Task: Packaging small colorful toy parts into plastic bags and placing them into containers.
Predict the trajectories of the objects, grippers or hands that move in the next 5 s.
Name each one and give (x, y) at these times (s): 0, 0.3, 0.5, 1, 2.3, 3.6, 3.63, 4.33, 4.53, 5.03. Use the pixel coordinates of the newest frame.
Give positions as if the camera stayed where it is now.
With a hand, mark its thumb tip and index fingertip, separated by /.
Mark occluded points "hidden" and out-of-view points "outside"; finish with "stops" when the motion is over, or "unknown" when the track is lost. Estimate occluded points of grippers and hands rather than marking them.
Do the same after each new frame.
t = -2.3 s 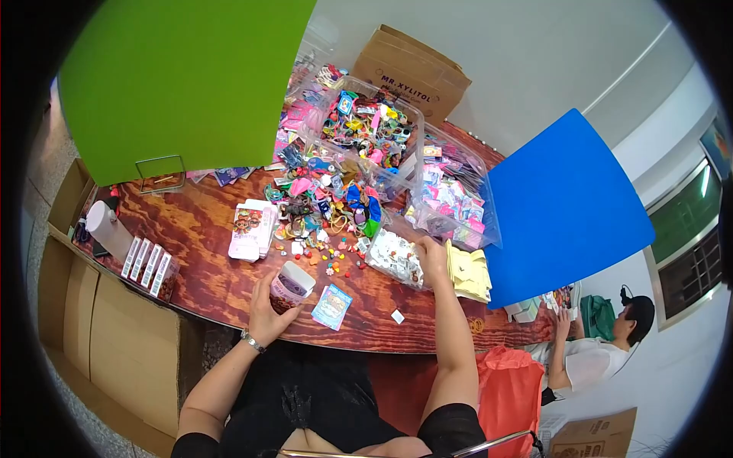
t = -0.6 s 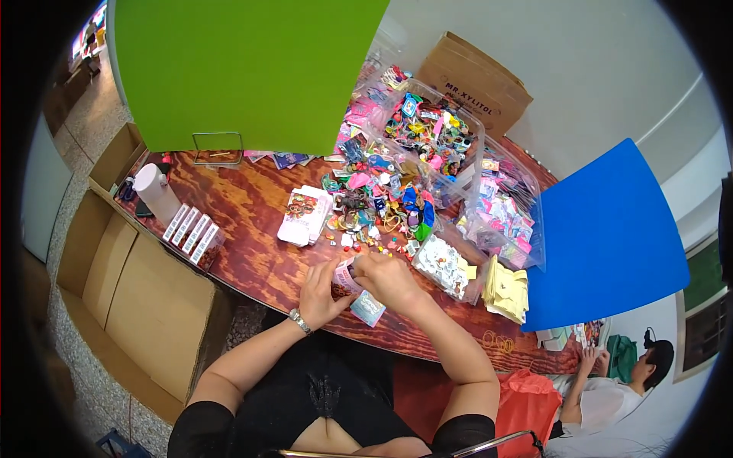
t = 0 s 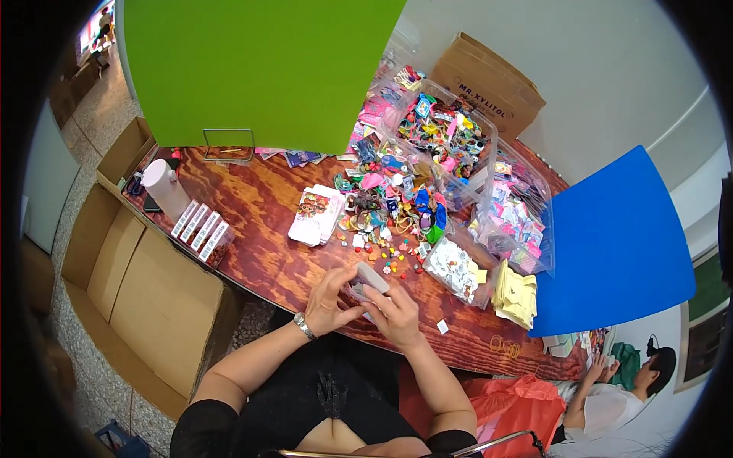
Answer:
pink printed toy carton: (364, 285) (361, 289) (356, 291) (354, 291) (229, 240) (225, 251) stops
pink printed toy carton: (310, 214) (310, 214) (310, 214) (310, 214) (307, 216) (323, 264) (324, 264) (329, 283) stops
left hand: (365, 307)/(354, 270) (360, 309)/(351, 277) (361, 310)/(352, 276) (357, 308)/(346, 263) (243, 260)/(222, 222) (334, 281)/(310, 242) (335, 282)/(313, 243) (334, 295)/(328, 265) (333, 295)/(323, 257) (330, 296)/(320, 255)
right hand: (366, 302)/(369, 287) (376, 297)/(380, 283) (369, 300)/(370, 291) (370, 293)/(368, 283) (311, 245)/(312, 222) (338, 277)/(340, 259) (339, 279)/(340, 262) (344, 279)/(340, 269) (341, 280)/(341, 269) (343, 290)/(345, 273)

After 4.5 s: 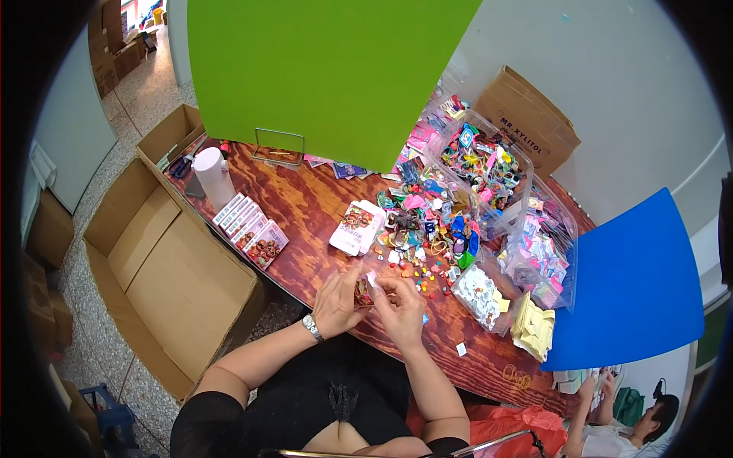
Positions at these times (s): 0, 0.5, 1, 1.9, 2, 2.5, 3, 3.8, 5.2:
blue printed card packet: (425, 318) (425, 318) (425, 318) (419, 293) (400, 289) (380, 286) (360, 283) (359, 280) hidden
left hand: (365, 304)/(363, 266) (361, 305)/(360, 264) (369, 311)/(349, 256) (371, 314)/(358, 281) (373, 313)/(359, 284) (366, 315)/(358, 282) (359, 309)/(345, 274) (359, 307)/(343, 273) (372, 307)/(362, 264)
right hand: (376, 290)/(378, 280) (377, 300)/(382, 284) (387, 294)/(386, 282) (436, 299)/(440, 293) (419, 297)/(423, 291) (386, 301)/(384, 291) (407, 259)/(411, 251) (420, 266)/(423, 257) (381, 286)/(377, 273)

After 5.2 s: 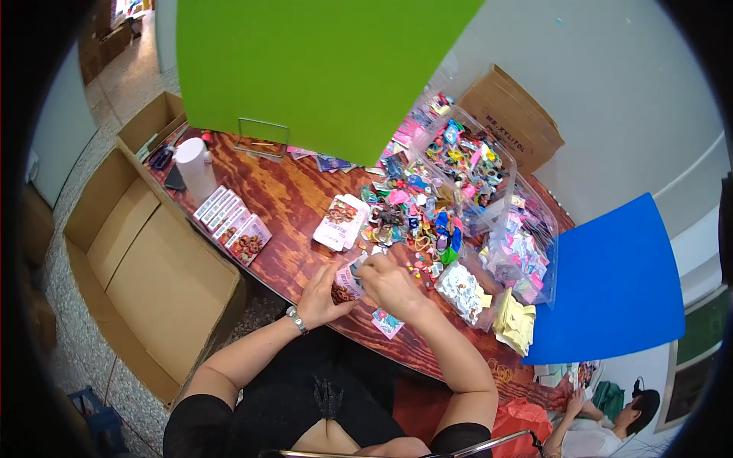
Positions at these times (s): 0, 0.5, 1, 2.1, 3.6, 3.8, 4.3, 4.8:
pink printed toy carton: (348, 282) (354, 278) (360, 281) (363, 284) (356, 291) (358, 292) (353, 293) (341, 294)
left hand: (352, 303)/(342, 260) (348, 302)/(336, 262) (350, 306)/(342, 264) (363, 303)/(353, 263) (351, 309)/(346, 262) (353, 309)/(345, 262) (352, 309)/(340, 260) (337, 306)/(341, 267)
right hand: (362, 282)/(358, 270) (452, 263)/(454, 257) (452, 278)/(459, 278) (374, 287)/(378, 272) (368, 296)/(366, 286) (372, 298)/(373, 286) (365, 302)/(368, 285) (350, 296)/(351, 277)

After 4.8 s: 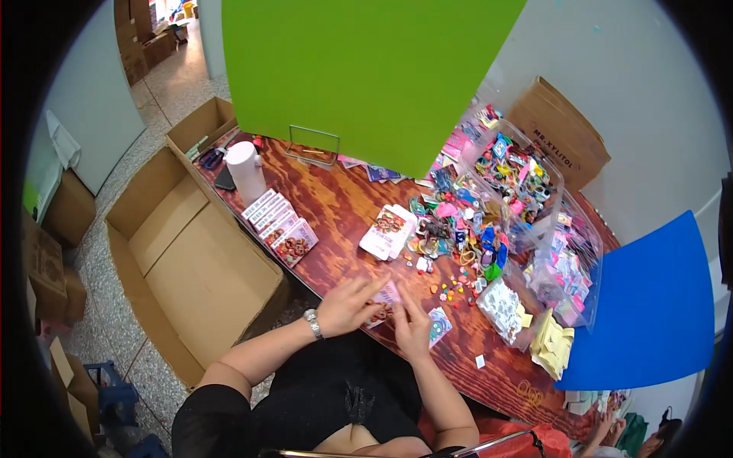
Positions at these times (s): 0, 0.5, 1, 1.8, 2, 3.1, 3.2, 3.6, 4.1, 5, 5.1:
pink printed toy carton: (383, 300) (300, 237) (301, 241) (303, 248) stops
pink printed toy carton: (385, 232) (385, 232) (378, 229) (398, 260) (357, 274) (392, 303) (390, 316) (372, 320) (376, 318) (387, 318) (414, 321)
left hand: (378, 312)/(386, 275) (297, 249)/(299, 229) (305, 243)/(312, 209) (374, 271)/(363, 234) (370, 270)/(370, 252) (390, 323)/(386, 284) (398, 336)/(393, 290) (378, 338)/(372, 290) (384, 338)/(379, 289) (388, 339)/(386, 292) (410, 344)/(408, 296)
right hand: (392, 304)/(395, 286) (375, 261)/(379, 243) (383, 254)/(386, 240) (385, 306)/(386, 290) (363, 320)/(365, 307) (516, 408)/(537, 378) (572, 455)/(602, 416) (635, 424)/(696, 340) (619, 406)/(649, 371) (489, 358)/(512, 339) (467, 359)/(488, 347)

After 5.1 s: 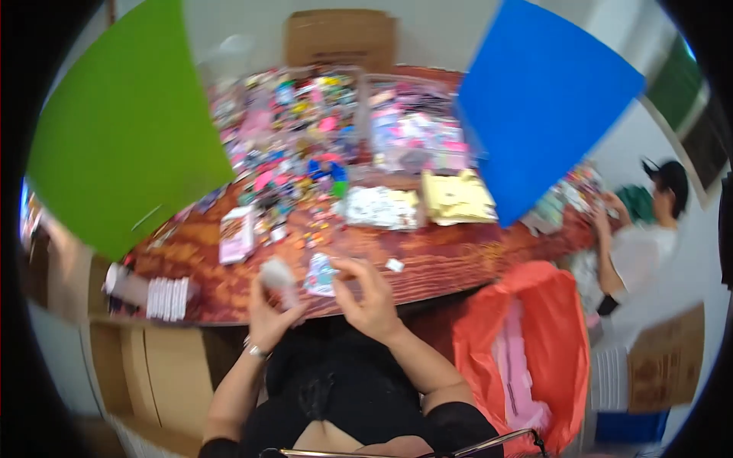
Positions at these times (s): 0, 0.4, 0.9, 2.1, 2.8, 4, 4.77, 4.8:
pink printed toy carton: (278, 287) (317, 259) (333, 241) (302, 283) (314, 287) hidden hidden hidden
left hand: (304, 306)/(271, 271) (330, 284)/(301, 248) (333, 268)/(319, 229) (314, 299)/(286, 258) (317, 302)/(296, 263) (319, 277)/(312, 249) (332, 287)/(322, 254) (332, 287)/(323, 255)
right hand: (335, 283)/(335, 259) (330, 277)/(332, 257) (348, 258)/(353, 248) (314, 285)/(310, 272) (328, 290)/(328, 270) (324, 298)/(334, 270) (330, 299)/(338, 270) (330, 299)/(338, 270)

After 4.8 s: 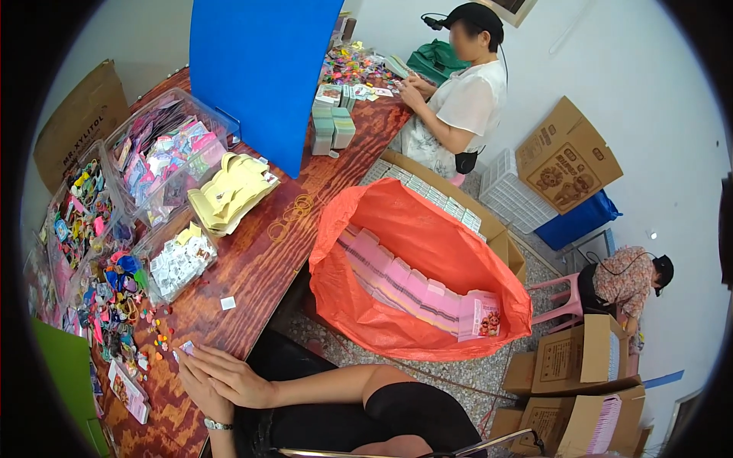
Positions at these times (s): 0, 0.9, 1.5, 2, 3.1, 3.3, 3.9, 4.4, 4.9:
left hand: (208, 364)/(177, 347) (205, 363)/(172, 343) (209, 367)/(175, 347) (207, 368)/(172, 348) (235, 372)/(188, 341) (234, 374)/(186, 342) (235, 376)/(189, 342) stops
right hand: (213, 380)/(192, 355) (208, 378)/(188, 354) (210, 381)/(191, 358) (208, 381)/(188, 359) (308, 317)/(307, 297) (317, 308)/(317, 289) (315, 312)/(313, 293) (319, 307)/(319, 289) (320, 306)/(319, 288)

